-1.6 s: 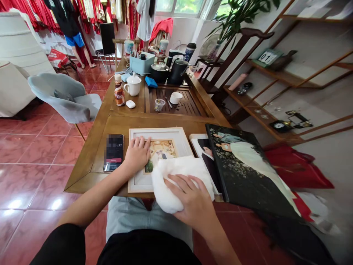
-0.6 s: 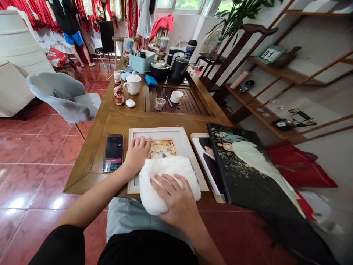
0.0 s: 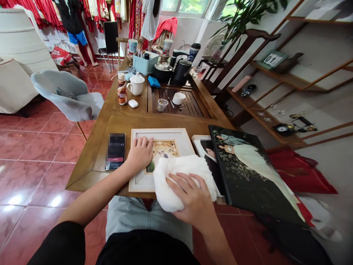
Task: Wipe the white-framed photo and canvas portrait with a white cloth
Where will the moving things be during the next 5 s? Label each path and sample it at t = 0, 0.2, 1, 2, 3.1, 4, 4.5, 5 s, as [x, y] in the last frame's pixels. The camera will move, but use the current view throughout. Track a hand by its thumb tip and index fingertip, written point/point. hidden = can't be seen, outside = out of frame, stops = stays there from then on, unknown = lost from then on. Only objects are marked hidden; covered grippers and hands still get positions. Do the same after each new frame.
white cloth: [184, 180] [170, 182] [176, 180] [178, 166] [177, 152] [176, 154] [180, 159] [173, 168]
right hand: [168, 199]/[163, 180] [154, 203]/[150, 180] [162, 199]/[158, 178] [172, 180]/[161, 165] [170, 165]/[161, 149] [167, 169]/[159, 153] [173, 176]/[162, 161] [168, 185]/[156, 171]

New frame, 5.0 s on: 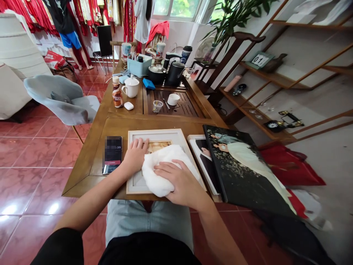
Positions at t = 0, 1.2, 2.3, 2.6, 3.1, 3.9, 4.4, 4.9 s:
white cloth: [170, 169] [176, 156] [172, 149] [176, 167] [173, 150] [174, 146] [163, 135] [183, 140]
left hand: [147, 150]/[147, 139] [147, 151]/[147, 140] [148, 150]/[147, 140] [148, 150]/[147, 139] [148, 150]/[147, 140] [148, 150]/[147, 141] [148, 150]/[146, 146] [147, 150]/[147, 139]
right hand: [165, 187]/[153, 173] [165, 168]/[158, 155] [165, 163]/[156, 149] [173, 185]/[156, 168] [166, 164]/[157, 149] [171, 160]/[160, 145] [161, 146]/[152, 136] [177, 147]/[168, 139]

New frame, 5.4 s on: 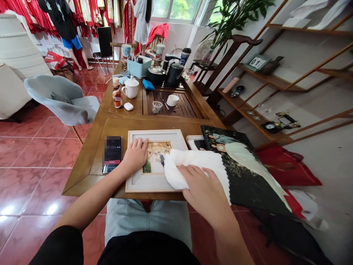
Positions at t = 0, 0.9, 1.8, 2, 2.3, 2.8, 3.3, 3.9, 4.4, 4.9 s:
white cloth: [197, 172] [167, 179] [173, 153] [172, 152] [181, 171] [173, 154] [173, 163] [175, 166] [174, 155] [173, 152]
right hand: [190, 183]/[177, 168] [159, 199]/[147, 180] [165, 165]/[157, 151] [167, 167]/[157, 152] [179, 190]/[162, 173] [166, 167]/[156, 151] [172, 179]/[156, 162] [179, 185]/[158, 167] [170, 170]/[158, 154] [168, 165]/[157, 150]

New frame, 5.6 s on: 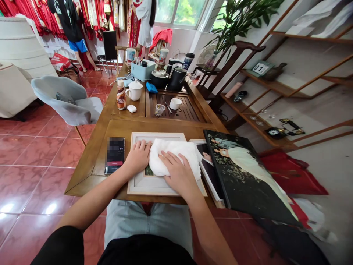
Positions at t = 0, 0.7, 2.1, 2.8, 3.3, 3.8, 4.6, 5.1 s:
white cloth: [174, 158] [175, 163] [174, 170] [180, 160] [180, 158] [163, 139] [189, 147] [204, 184]
right hand: [168, 173]/[158, 157] [172, 179]/[158, 164] [175, 185]/[157, 171] [175, 175]/[163, 160] [176, 169]/[163, 156] [163, 152]/[151, 140] [180, 154]/[171, 148] [194, 193]/[178, 177]

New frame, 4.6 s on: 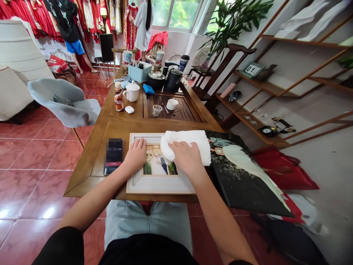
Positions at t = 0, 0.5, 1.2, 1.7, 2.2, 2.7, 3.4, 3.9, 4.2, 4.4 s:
white cloth: [186, 146] [201, 181] [165, 181] [180, 176] [171, 157] [173, 165] [175, 172] [173, 167] [175, 173] [170, 159]
right hand: [177, 153]/[169, 148] [191, 190]/[176, 176] [160, 201]/[146, 182] [175, 194]/[161, 175] [166, 171]/[155, 157] [169, 181]/[155, 165] [171, 191]/[156, 173] [168, 184]/[154, 167] [172, 190]/[156, 172] [164, 174]/[154, 157]

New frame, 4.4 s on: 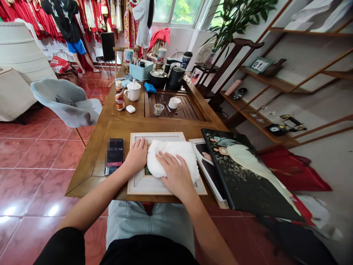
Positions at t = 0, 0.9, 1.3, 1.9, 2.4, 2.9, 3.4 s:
white cloth: [172, 159] [173, 157] [218, 153] [261, 158] [262, 160] [253, 160] [250, 160]
left hand: [146, 151]/[147, 140] [146, 151]/[146, 140] [145, 152]/[146, 140] [155, 147]/[157, 141] [227, 155]/[218, 150] [241, 152]/[226, 154] [235, 157]/[222, 153]
right hand: [166, 174]/[155, 158] [168, 171]/[156, 155] [214, 174]/[201, 151] [262, 177]/[242, 157] [293, 167]/[297, 144] [271, 152]/[263, 161] [256, 154]/[260, 163]

